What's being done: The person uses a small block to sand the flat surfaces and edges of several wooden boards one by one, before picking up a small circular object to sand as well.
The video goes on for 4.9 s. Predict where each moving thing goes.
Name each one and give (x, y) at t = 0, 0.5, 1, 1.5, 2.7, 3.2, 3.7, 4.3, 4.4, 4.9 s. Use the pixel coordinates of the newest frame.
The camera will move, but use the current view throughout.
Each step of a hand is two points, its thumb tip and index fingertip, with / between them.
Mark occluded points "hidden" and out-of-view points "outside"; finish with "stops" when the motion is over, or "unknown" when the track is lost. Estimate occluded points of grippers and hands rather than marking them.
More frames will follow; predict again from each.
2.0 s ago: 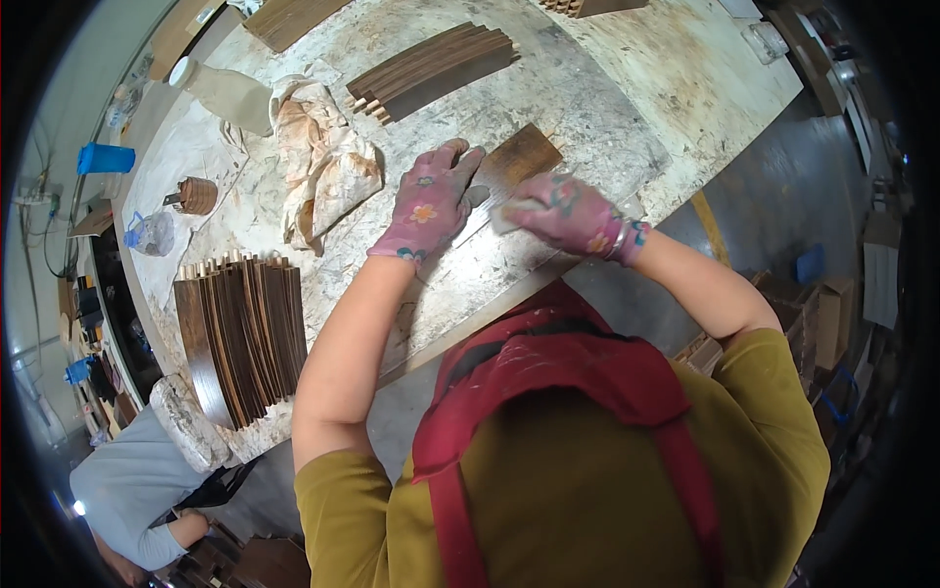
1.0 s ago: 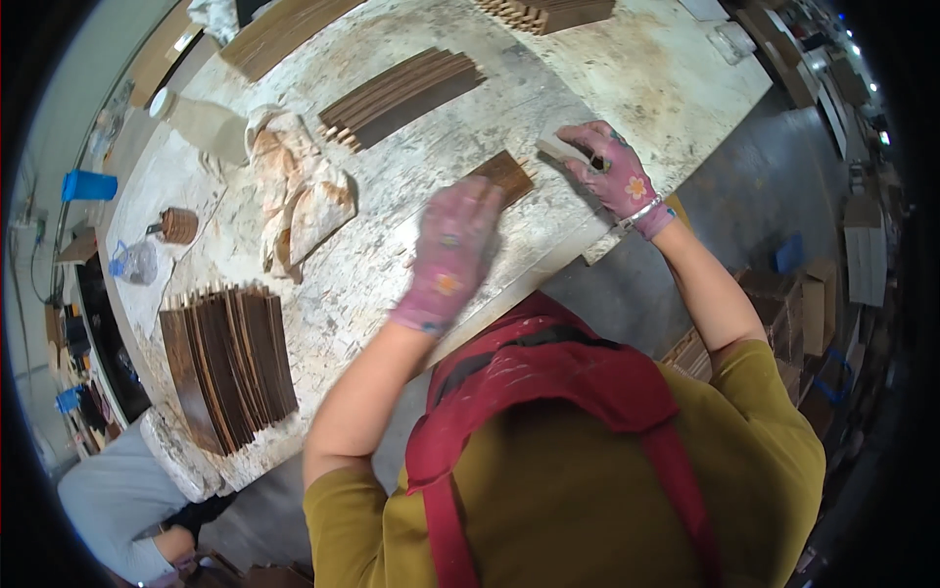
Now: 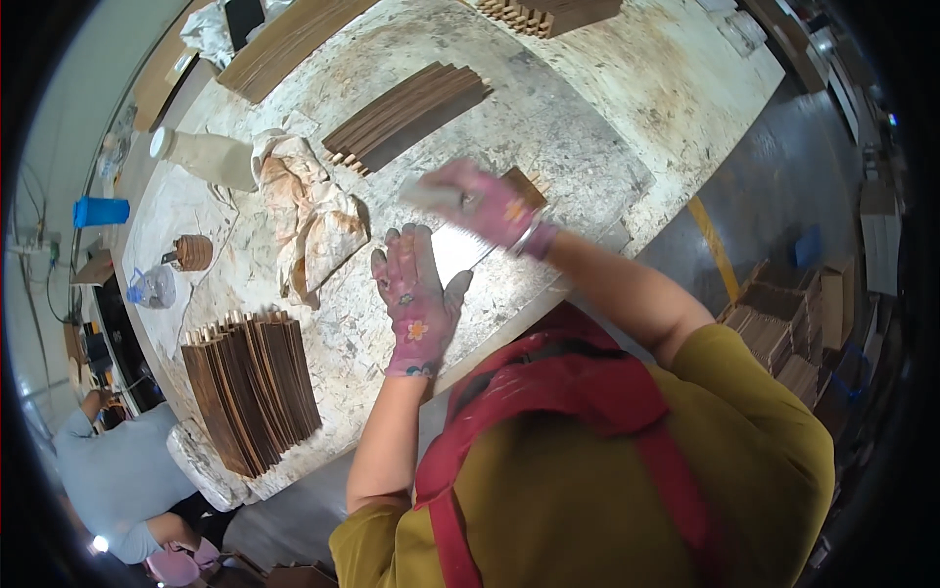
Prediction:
small sanding block: (425, 194) (536, 126) (577, 140) (545, 180) (544, 171) stops
dark wooden board with dowels: (473, 232) (489, 233) (481, 222) (479, 209) (461, 279) (427, 315) (192, 417) (204, 430) (203, 418) (203, 418)
left hand: (464, 276)/(423, 232) (462, 281)/(459, 229) (456, 248)/(445, 197) (494, 232)/(483, 178) (463, 257)/(463, 221) (396, 327)/(438, 278) (241, 430)/(194, 392) (209, 401)/(163, 381) (211, 386)/(161, 358) (359, 308)/(352, 259)
right hand: (438, 204)/(430, 174) (547, 136)/(525, 112) (596, 140)/(580, 124) (562, 172)/(542, 164) (618, 203)/(609, 203) (663, 238)/(649, 240) (648, 263)/(649, 260) (641, 259)/(622, 259) (642, 259)/(626, 259) (660, 282)/(652, 273)

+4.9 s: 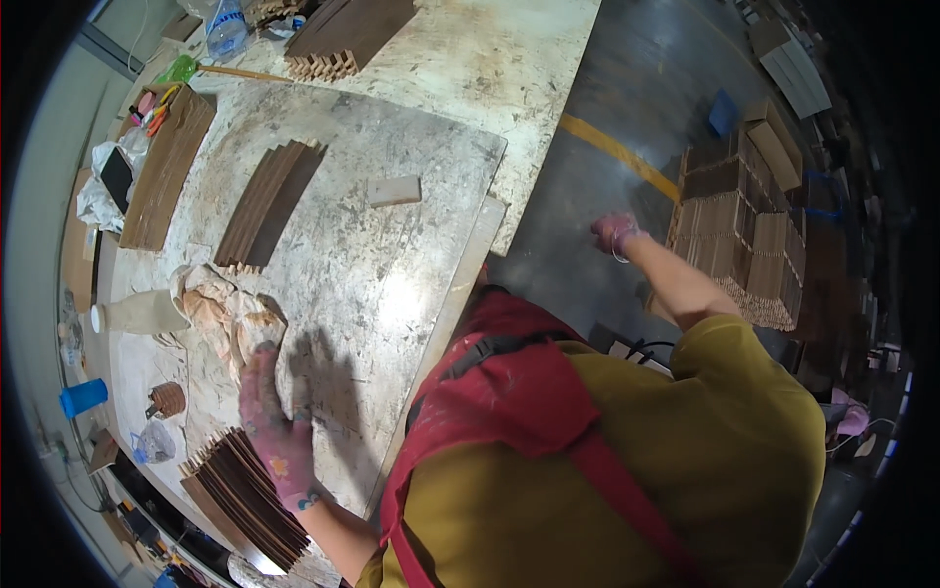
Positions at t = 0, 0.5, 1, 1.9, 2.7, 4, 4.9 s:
small sanding block: (394, 191) (394, 191) (394, 191) (394, 191) (388, 177) (377, 183) (373, 159)
dark wooden board with dowels: (288, 209) (288, 209) (288, 209) (288, 209) (288, 209) (363, 242) (360, 244)
left hand: (296, 386)/(269, 349) (374, 351)/(367, 319) (395, 310)/(387, 304) (419, 470)/(434, 471) (393, 430)/(382, 418) (379, 270)/(343, 239) (421, 262)/(380, 233)
right hand: (571, 226)/(562, 222) (546, 152)/(511, 177) (565, 162)/(505, 190) (444, 179)/(433, 184) (400, 207)/(370, 163) (390, 192)/(376, 172) (383, 167)/(365, 158)

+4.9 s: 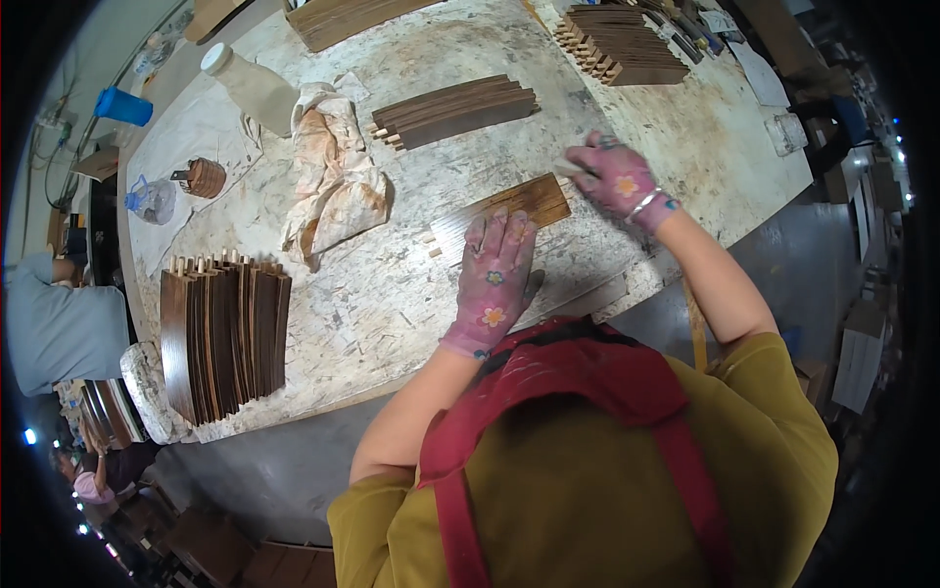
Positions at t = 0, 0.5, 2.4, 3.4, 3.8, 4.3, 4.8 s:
small sanding block: (571, 166) (555, 164) (542, 165) (573, 182) (475, 222) (449, 299) (526, 178)
dark wooden board with dowels: (499, 215) (497, 218) (494, 201) (490, 209) (507, 255) (515, 252) (515, 256)
left hand: (535, 274)/(530, 227) (537, 270)/(530, 226) (490, 231)/(488, 188) (476, 213)/(475, 174) (530, 287)/(525, 251) (537, 310)/(545, 277) (531, 274)/(528, 230)
right hand: (570, 177)/(562, 156) (557, 173)/(545, 151) (543, 160)/(542, 146) (580, 196)/(569, 177) (489, 238)/(473, 211) (469, 293)/(447, 290) (533, 174)/(521, 154)

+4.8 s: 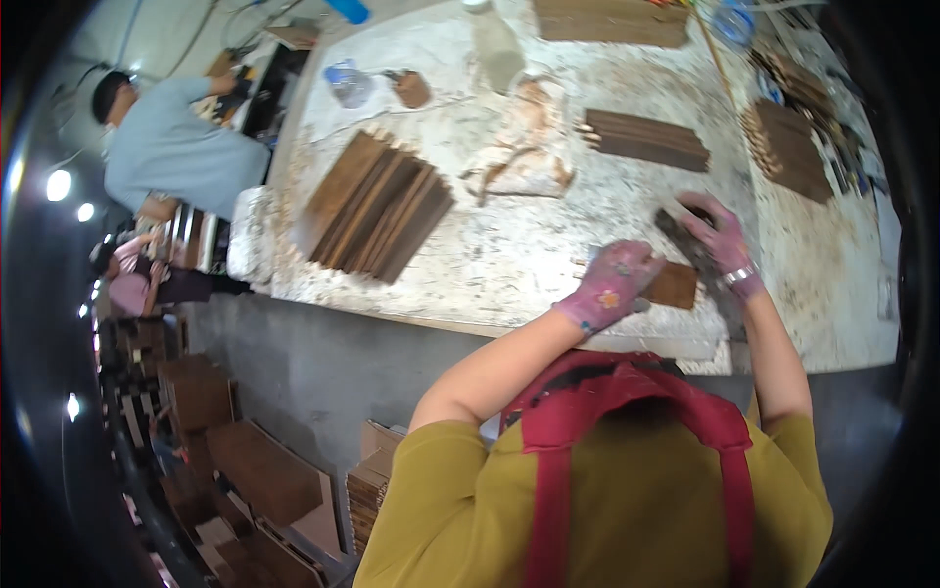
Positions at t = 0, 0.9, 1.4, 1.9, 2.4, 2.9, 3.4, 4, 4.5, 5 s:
small sanding block: (679, 220) (713, 239) (718, 247) (724, 263) (700, 215) (652, 206) (727, 226) (597, 206) (620, 183) (728, 247)
dark wooden board with dowels: (643, 279) (369, 174) (323, 190) stops
dark wooden board with dowels: (651, 153) (651, 153) (651, 153) (648, 182) (657, 227) (637, 228) (648, 229) (645, 233) (645, 228) (664, 224)
left hand: (648, 302)/(663, 264) (379, 212)/(339, 167) (516, 186)/(506, 124) (637, 212)/(648, 163) (642, 250)/(656, 209) (652, 291)/(664, 259) (650, 291)/(664, 254) (659, 301)/(665, 264) (661, 296)/(667, 265) (663, 244)/(663, 211)
right hand: (685, 220)/(682, 200) (723, 237)/(715, 222) (731, 244)/(722, 236) (738, 257)/(730, 250) (704, 217)/(708, 210) (649, 216)/(652, 202) (723, 232)/(724, 217) (614, 214)/(598, 202) (627, 198)/(622, 187) (737, 244)/(735, 232)

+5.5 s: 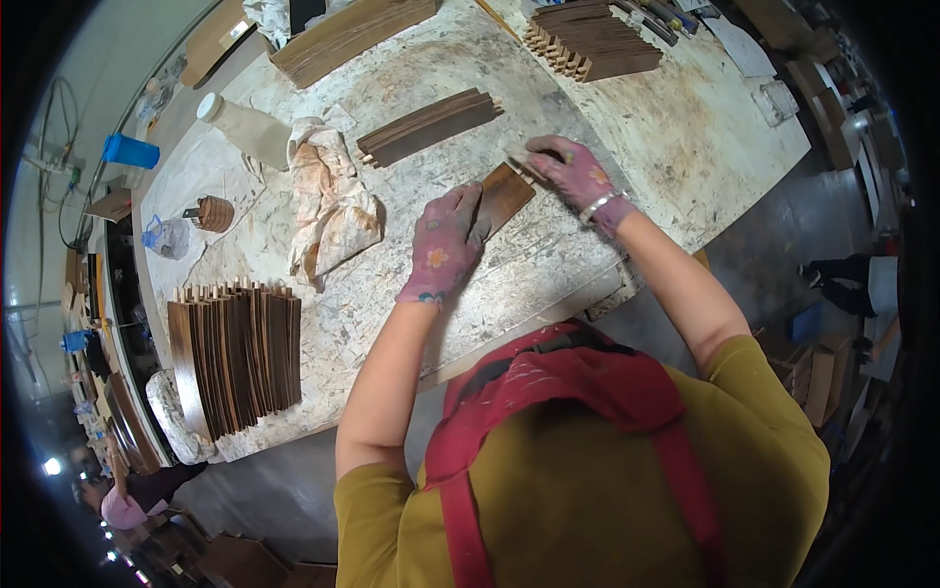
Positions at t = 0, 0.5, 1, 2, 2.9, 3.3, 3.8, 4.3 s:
small sanding block: (527, 169) (515, 245) (553, 193) (476, 188) (562, 188) (557, 199) (584, 206) (555, 168)
dark wooden board with dowels: (482, 210) (480, 220) (482, 221) (490, 222) (175, 350) (178, 374) stops
dark wooden board with dowels: (433, 135) (433, 135) (433, 135) (433, 135) (433, 135) (433, 135) (442, 139) (465, 169)
dark wooden board with dowels: hidden hidden hidden (426, 116) (426, 116) (426, 116) (458, 163) (468, 179)
left hand: (486, 225)/(474, 185) (482, 214)/(480, 176) (483, 214)/(479, 175) (502, 254)/(483, 205) (207, 358)/(160, 340) (282, 271)/(247, 229) (447, 196)/(437, 147) (469, 203)/(451, 142)
right hand: (530, 158)/(529, 150) (521, 255)/(508, 236) (560, 203)/(553, 190) (481, 192)/(466, 174) (572, 183)/(559, 169) (569, 192)/(557, 181) (598, 199)/(584, 190) (561, 158)/(555, 152)

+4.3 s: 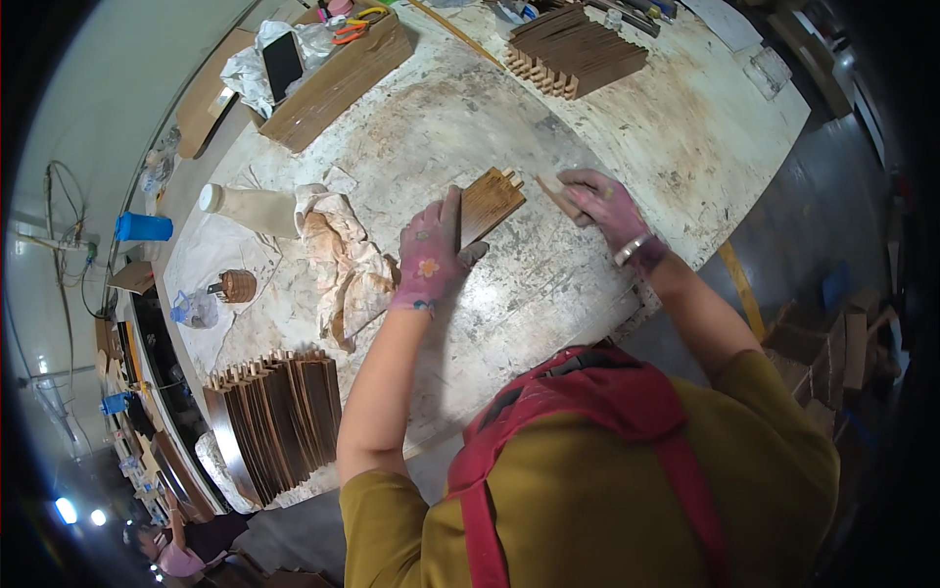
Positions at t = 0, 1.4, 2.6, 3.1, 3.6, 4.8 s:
small sanding block: (560, 198) (526, 165) (581, 160) (538, 179) (556, 230) (462, 278)
dark wooden board with dowels: (470, 216) (475, 237) (476, 216) (472, 226) (475, 221) (492, 232)
dark wooden board with dowels: (476, 223) (486, 243) (487, 240) (487, 240) (486, 235) (473, 222)
left hand: (481, 246)/(452, 188) (545, 279)/(517, 232) (469, 240)/(461, 225) (496, 246)/(458, 199) (496, 245)/(480, 199) (447, 235)/(447, 213)
right hand: (563, 189)/(557, 181) (513, 177)/(515, 163) (584, 152)/(576, 140) (534, 168)/(532, 157) (559, 229)/(558, 206) (469, 280)/(471, 273)

